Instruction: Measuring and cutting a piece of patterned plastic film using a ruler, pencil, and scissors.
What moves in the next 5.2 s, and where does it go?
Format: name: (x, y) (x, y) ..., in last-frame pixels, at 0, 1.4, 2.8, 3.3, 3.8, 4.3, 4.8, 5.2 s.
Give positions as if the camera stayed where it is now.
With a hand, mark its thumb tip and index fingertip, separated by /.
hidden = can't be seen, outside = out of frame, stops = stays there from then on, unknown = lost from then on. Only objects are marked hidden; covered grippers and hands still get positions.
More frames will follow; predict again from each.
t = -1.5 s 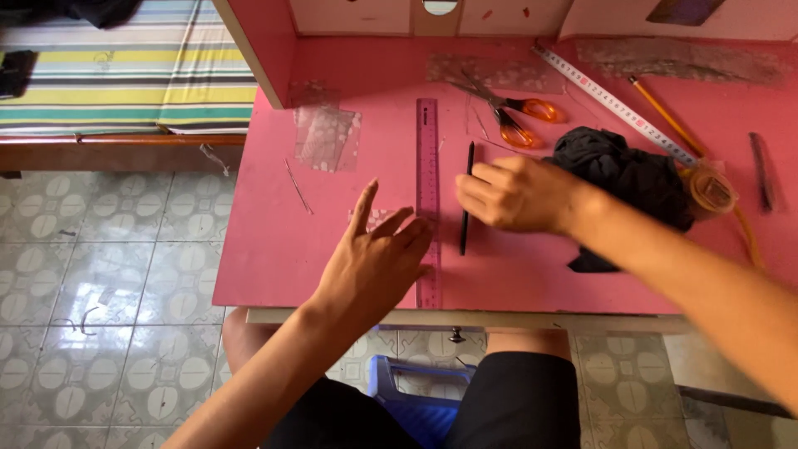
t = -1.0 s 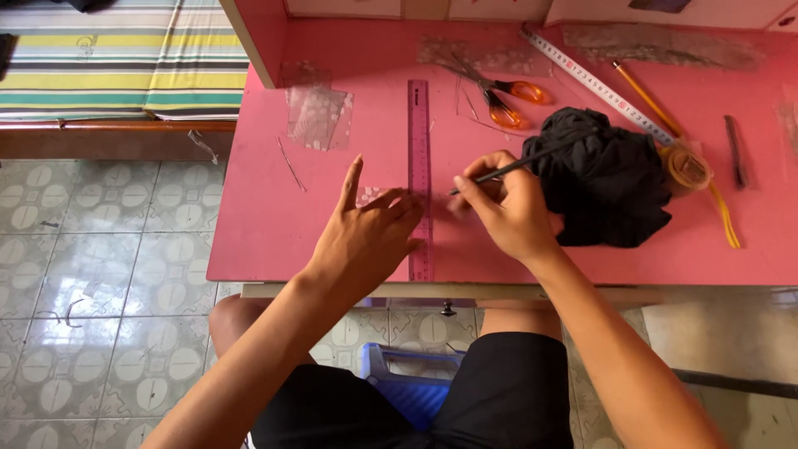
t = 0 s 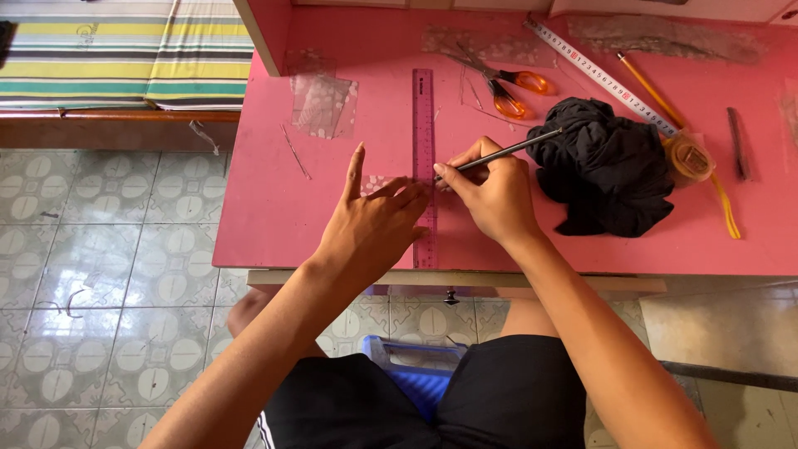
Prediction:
black pencil: (499, 155) (504, 169) (502, 151) (499, 180) stops
translucent pink ruler: (424, 168) (424, 168) (424, 168) (414, 161) (437, 148) stops
clear plastic film with white dots: (393, 191) (393, 191) (393, 191) (393, 197) (364, 209) (368, 199) (395, 95) (430, 70)
orange-handled scissors: (493, 77) (493, 77) (493, 77) (493, 77) (493, 77) (495, 74) (527, 34) outside
left hand: (425, 227)/(426, 193) (427, 228)/(424, 195) (427, 227)/(426, 191) (403, 212)/(412, 182) (353, 213)/(355, 187) (367, 210)/(355, 191) (408, 70)/(417, 60) (441, 63)/(433, 36)
right hand: (439, 170)/(452, 170) (449, 182)/(460, 178) (446, 169)/(457, 168) (501, 147)/(477, 147) (431, 195)/(422, 153) (511, 98)/(516, 68) (531, 65)/(533, 29) (491, 22)/outside

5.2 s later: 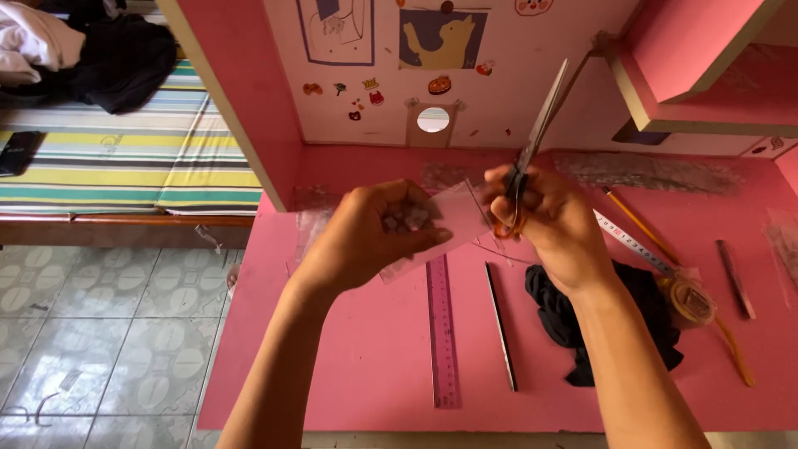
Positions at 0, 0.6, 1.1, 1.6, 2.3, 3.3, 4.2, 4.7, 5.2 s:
clear plastic film with white dots: (430, 231) (409, 183) (382, 159) (385, 169) (381, 175) (380, 176) (374, 176) stops
orange-handled scissors: (519, 175) (508, 156) (467, 190) (454, 194) (451, 201) (451, 206) (445, 206) stops
left hand: (441, 242)/(433, 213) (461, 183)/(463, 181) (440, 160)/(439, 169) (440, 176)/(431, 172) (437, 181)/(427, 178) (436, 179)/(431, 182) (432, 176)/(425, 181) stops
right hand: (487, 203)/(492, 178) (457, 186)/(476, 159) (463, 228)/(437, 176) (462, 229)/(425, 205) (458, 237)/(428, 222) (457, 239)/(431, 230) (448, 238)/(418, 221) (445, 240)/(440, 252) (438, 241)/(431, 245)

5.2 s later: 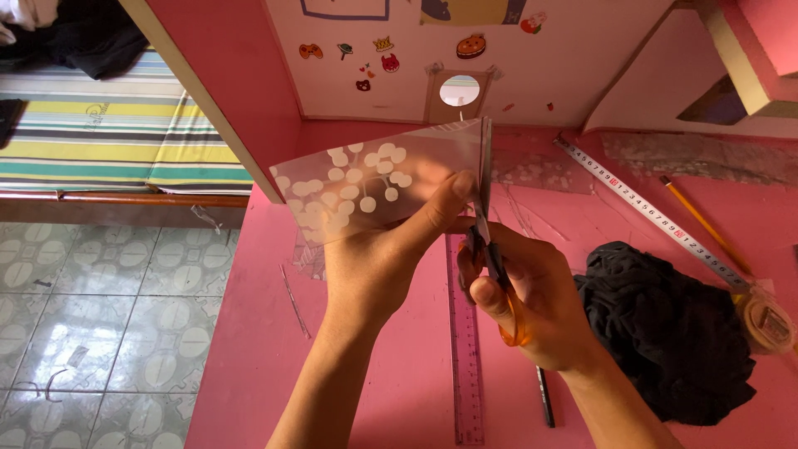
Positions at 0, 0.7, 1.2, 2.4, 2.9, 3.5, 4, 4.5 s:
right hand: (473, 278)/(459, 270) (470, 277)/(443, 246) (465, 275)/(439, 241) (463, 276)/(436, 243) (461, 277)/(438, 242) stops

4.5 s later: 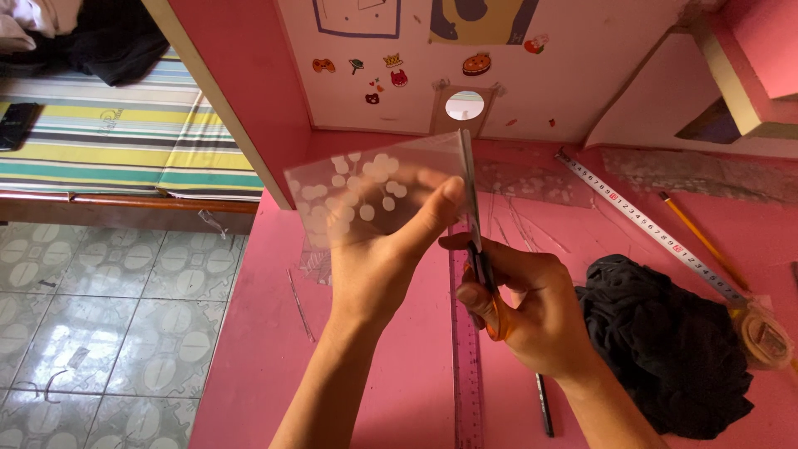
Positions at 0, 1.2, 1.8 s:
clear plastic film with white dots: (377, 188) (390, 206) (393, 211)
left hand: (455, 190)/(447, 194) (458, 184)/(450, 218) (462, 190)/(464, 229)
right hand: (460, 286)/(441, 249) (489, 295)/(449, 269) (486, 284)/(466, 284)

